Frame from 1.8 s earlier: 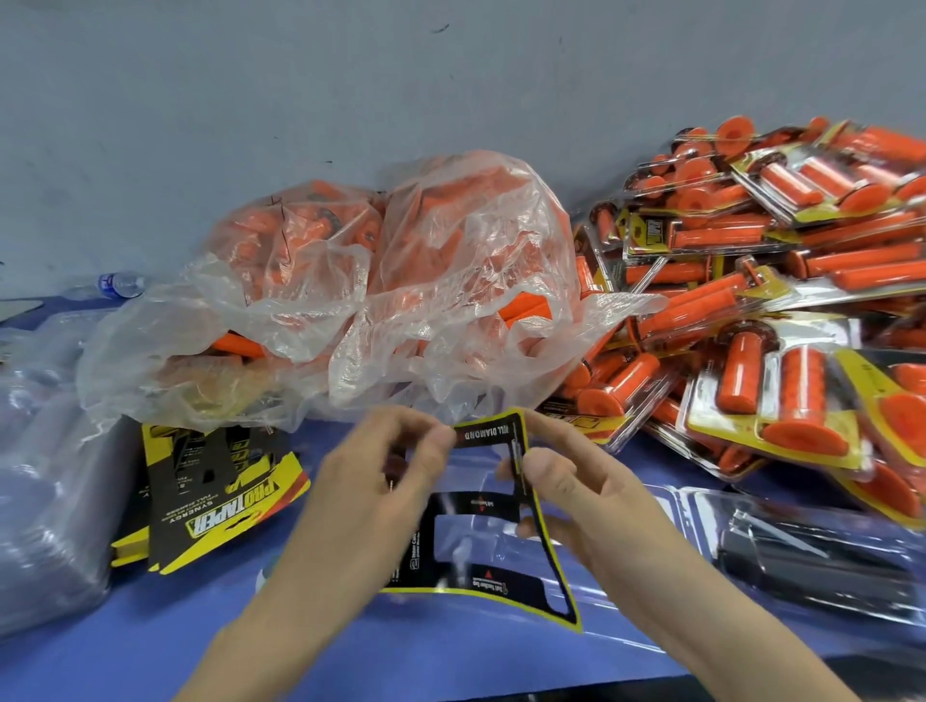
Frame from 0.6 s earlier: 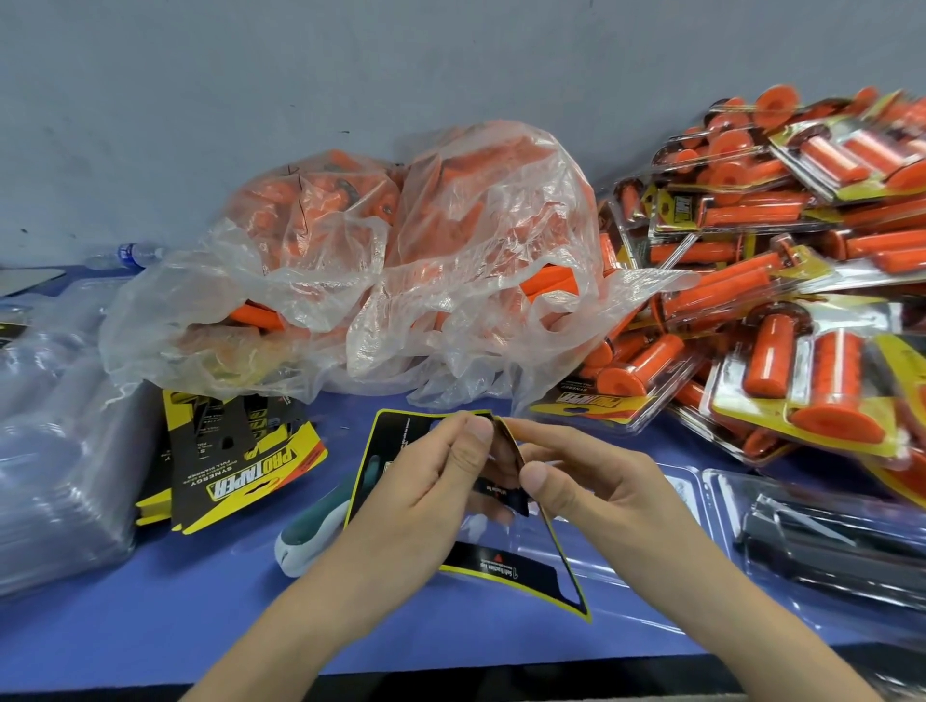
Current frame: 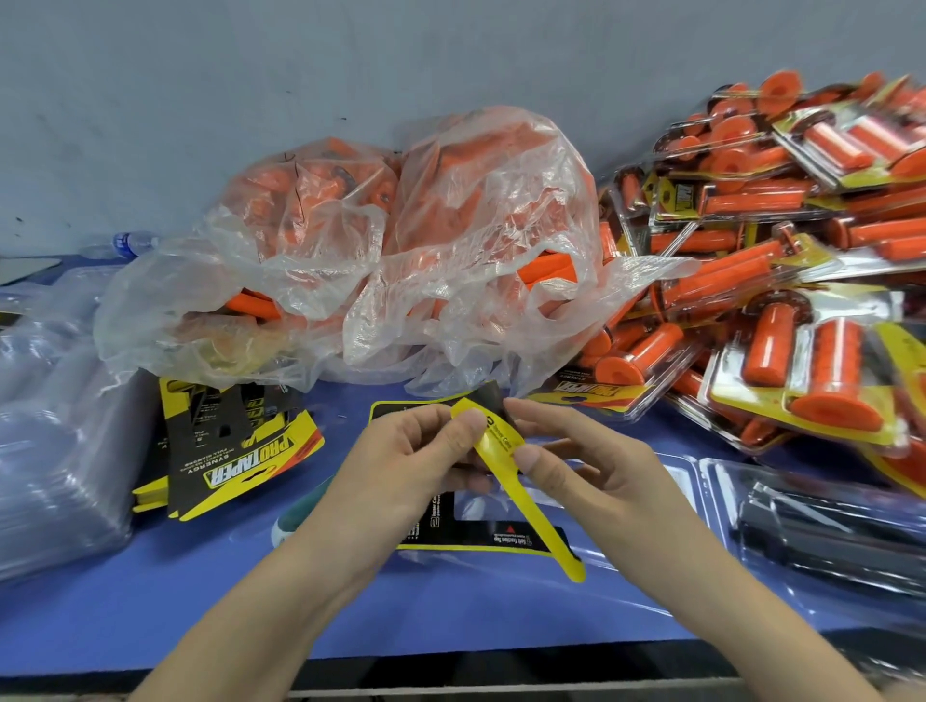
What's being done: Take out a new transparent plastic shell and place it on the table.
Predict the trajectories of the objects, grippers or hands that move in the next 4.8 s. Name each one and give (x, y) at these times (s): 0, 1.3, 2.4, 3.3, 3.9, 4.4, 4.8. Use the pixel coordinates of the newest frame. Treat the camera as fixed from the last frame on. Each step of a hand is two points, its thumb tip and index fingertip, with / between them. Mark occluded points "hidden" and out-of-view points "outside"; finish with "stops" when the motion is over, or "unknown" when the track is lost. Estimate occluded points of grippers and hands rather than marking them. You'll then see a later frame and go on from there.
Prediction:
black and yellow cardboard insert: (456, 499) (460, 501) (450, 495) (417, 449) (407, 458) (405, 470) (481, 446)
left hand: (481, 414)/(505, 441) (516, 434)/(513, 457) (465, 403)/(493, 429) (535, 471)/(518, 457) (537, 483)/(554, 443) (523, 468)/(543, 424) (465, 405)/(470, 419)
right hand: (522, 459)/(503, 412) (520, 472)/(498, 449) (511, 487)/(493, 431) (519, 480)/(501, 458) (508, 513)/(494, 501) (518, 496)/(489, 502) (549, 441)/(510, 431)

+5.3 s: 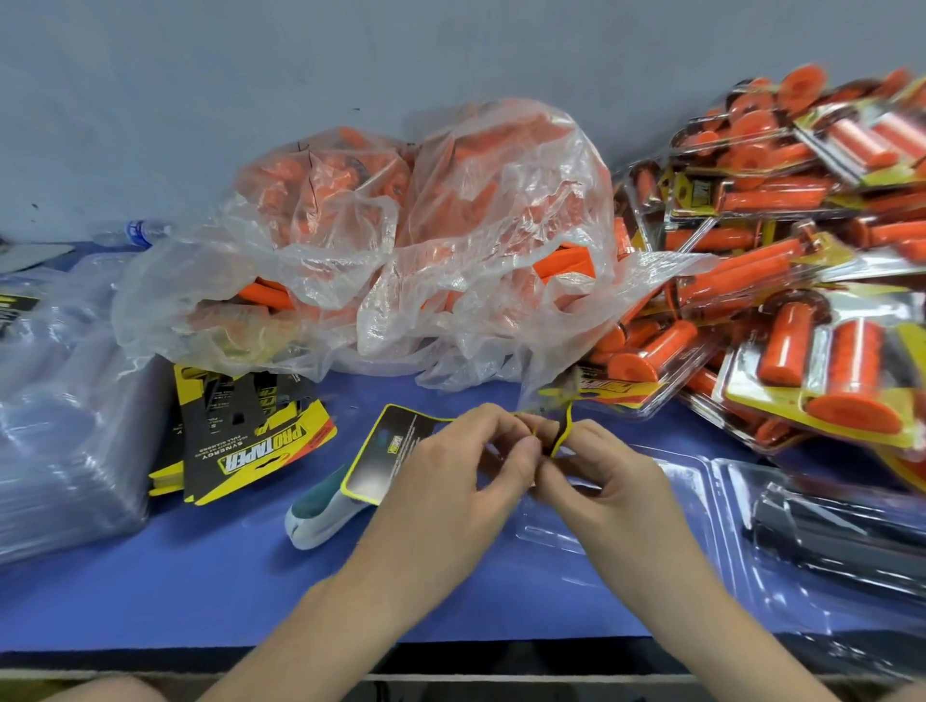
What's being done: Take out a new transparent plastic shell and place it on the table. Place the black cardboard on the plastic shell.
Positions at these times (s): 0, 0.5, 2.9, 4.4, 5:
black and yellow cardboard insert: (420, 449) (491, 430) (603, 387) (596, 500) (587, 482)
black and yellow cardboard insert: hidden (456, 433) (143, 414) stops
left hand: (540, 444)/(533, 451) (432, 366)/(440, 390) (450, 399)/(465, 400) (507, 489)/(516, 453) (511, 497)/(503, 464)
right hand: (529, 461)/(507, 433) (577, 424)/(553, 408) (750, 262)/(709, 214) (702, 454)/(671, 422) (676, 397)/(630, 381)

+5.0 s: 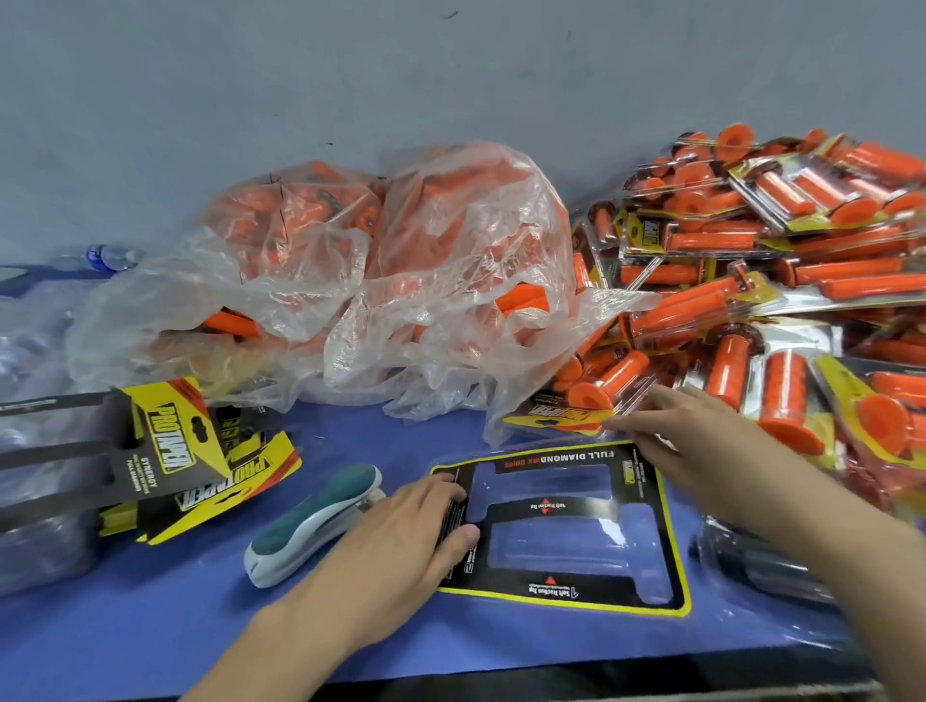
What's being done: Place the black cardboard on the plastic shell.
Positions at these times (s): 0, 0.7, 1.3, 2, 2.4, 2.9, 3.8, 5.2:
black and yellow cardboard insert: (547, 508) (532, 510) (542, 495) (527, 537) (518, 539) (487, 531) (496, 535) (534, 536)
transparent plastic clamshell: (557, 536) (536, 533) (546, 515) (534, 554) (524, 557) (495, 547) (504, 550) (541, 552)
left hand: (474, 525)/(467, 492) (460, 531)/(462, 482) (474, 509)/(462, 464) (460, 528)/(449, 504) (461, 509)/(454, 468) (602, 657)/(613, 611) (617, 670)/(627, 626) (437, 586)/(454, 494)
right hand: (626, 425)/(585, 410) (587, 393)/(545, 417) (615, 428)/(599, 397) (583, 489)/(563, 472) (587, 483)/(561, 472) (587, 472)/(559, 468) (620, 486)/(561, 459) (620, 482)/(575, 463)

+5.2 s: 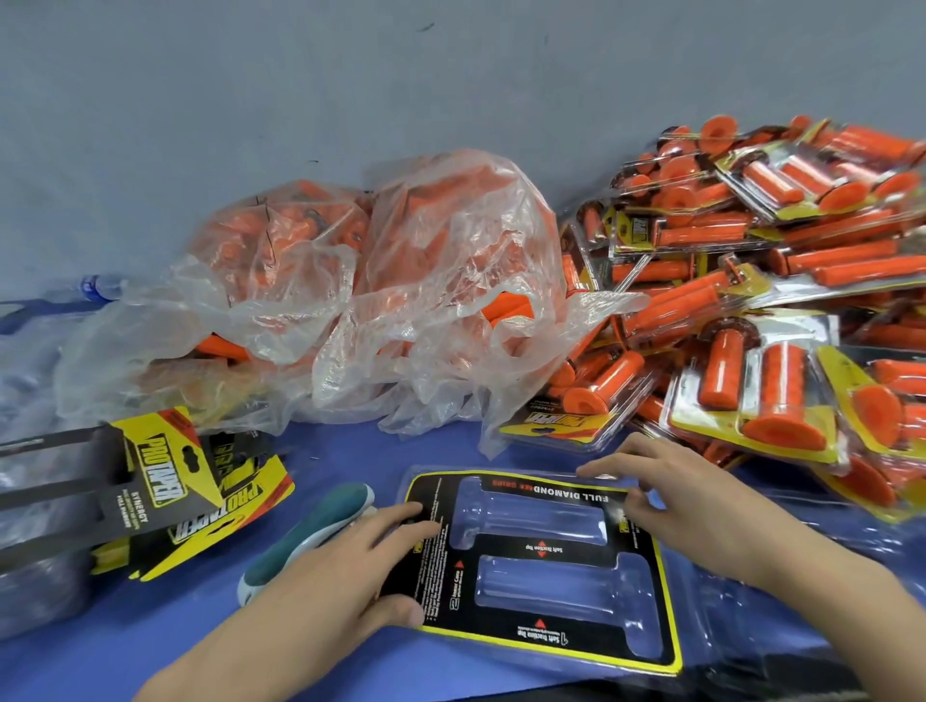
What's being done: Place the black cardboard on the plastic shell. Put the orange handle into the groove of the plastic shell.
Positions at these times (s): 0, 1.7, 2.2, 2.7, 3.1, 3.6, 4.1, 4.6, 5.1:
orange handlebar grip: hidden (482, 311) (439, 396) (484, 438) (477, 460) (498, 435) (500, 445) (533, 505) (534, 518)
left hand: (435, 608)/(448, 511) (454, 321)/(461, 339) (382, 423)/(358, 428) (410, 528)/(450, 452) (407, 524)/(411, 471) (465, 453)/(443, 386) (437, 434)/(427, 447) (476, 481)/(454, 512) (484, 492)/(464, 508)
right hand: (617, 489)/(570, 472) (600, 386)/(565, 377) (514, 394)/(521, 321) (489, 454)/(497, 397) (483, 479)/(484, 421) (496, 466)/(510, 410) (570, 377)/(546, 375) (585, 421)/(578, 430) (581, 422)/(574, 428)

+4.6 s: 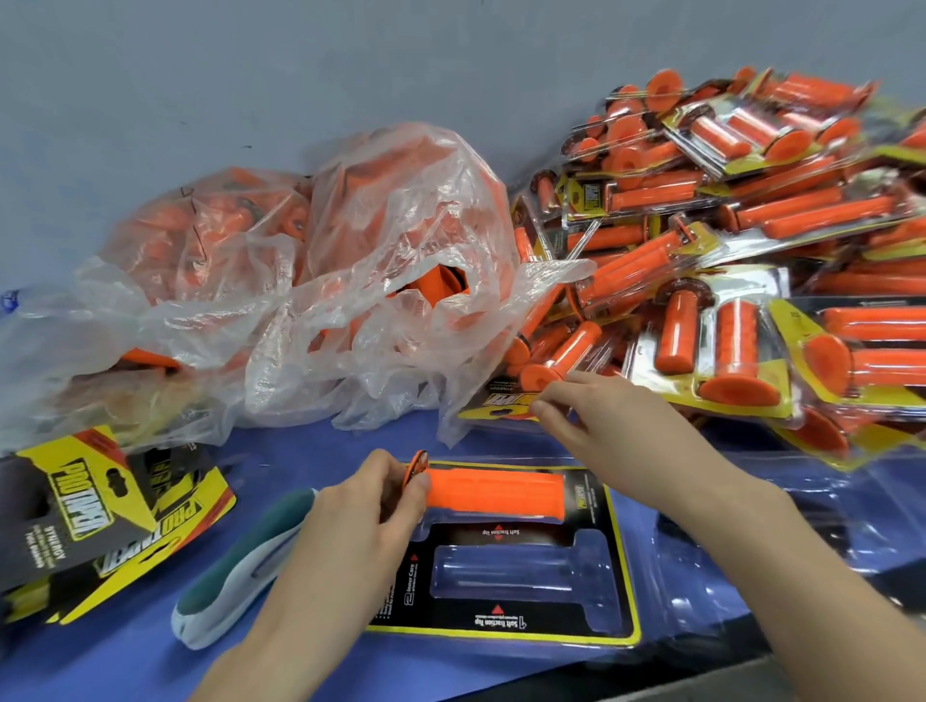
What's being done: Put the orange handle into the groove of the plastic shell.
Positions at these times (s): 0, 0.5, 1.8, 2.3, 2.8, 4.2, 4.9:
orange handlebar grip: hidden hidden hidden (133, 398) (322, 379) (396, 434) (536, 560)
right hand: (536, 398)/(532, 408) (532, 400)/(528, 406) (462, 321)/(456, 340) (444, 319)/(432, 337) (343, 467)/(336, 448) (442, 429)/(426, 406) (594, 354)/(571, 332)

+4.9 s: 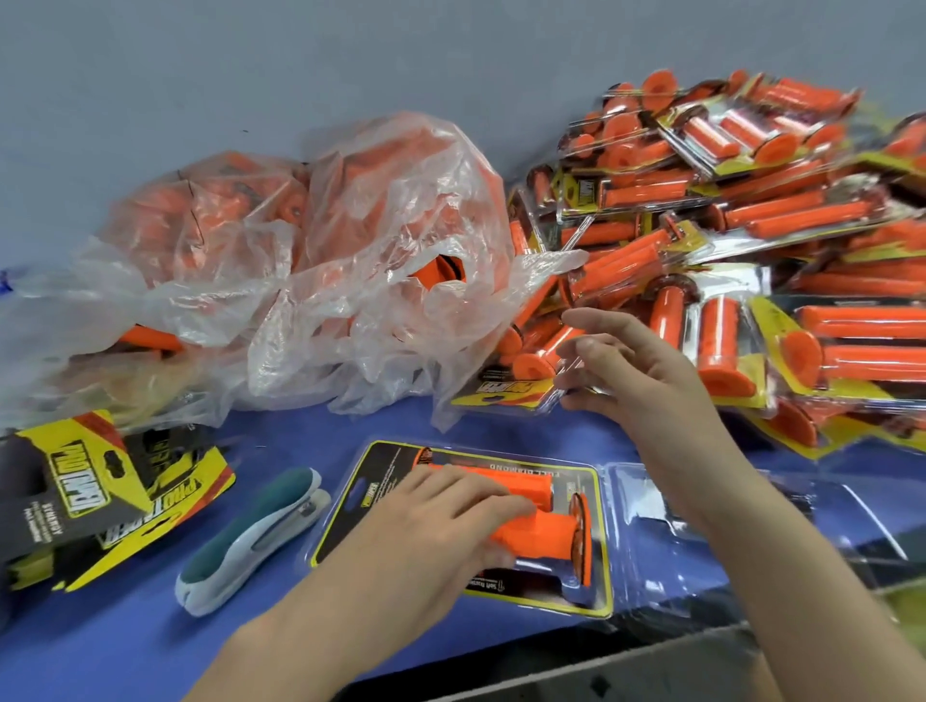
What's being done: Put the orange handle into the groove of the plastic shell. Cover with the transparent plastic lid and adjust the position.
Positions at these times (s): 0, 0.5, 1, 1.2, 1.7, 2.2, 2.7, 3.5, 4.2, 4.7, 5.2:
black and yellow cardboard insert: (470, 514) (470, 514) (470, 514) (469, 507) (451, 514) (448, 512) (476, 506) (468, 536) (449, 540) (487, 539) (486, 533)
transparent plastic clamshell: (485, 528) (485, 528) (485, 528) (488, 508) (459, 501) (454, 503) (481, 501) (476, 520) (458, 527) (495, 528) (491, 521)
orange handlebar grip: (495, 485) (495, 485) (495, 485) (495, 485) (474, 485) (474, 498) (489, 486) (461, 510) (409, 539) (440, 550) (475, 565)
orange handlebar grip: (524, 536) (513, 553) (502, 552) (502, 552) (499, 548) (485, 566) (518, 551) (530, 546) (461, 525) (462, 512) (427, 527)
left hand: (512, 548)/(520, 516) (498, 538)/(511, 503) (305, 521)/(319, 516) (319, 523)/(323, 509) (278, 543)/(301, 517) (508, 638)/(523, 614) (414, 610)/(405, 613) outside/(381, 700) outside/(404, 700) (463, 678)/(457, 677) (420, 623)/(414, 632)
right hand: (583, 343)/(562, 321) (607, 364)/(582, 345) (714, 657)/(708, 634) (721, 607)/(730, 585) (581, 666)/(558, 602) (562, 644)/(573, 634) (625, 599)/(632, 584) outside/(427, 696) outside (546, 688)/(542, 682) (581, 632)/(591, 639)

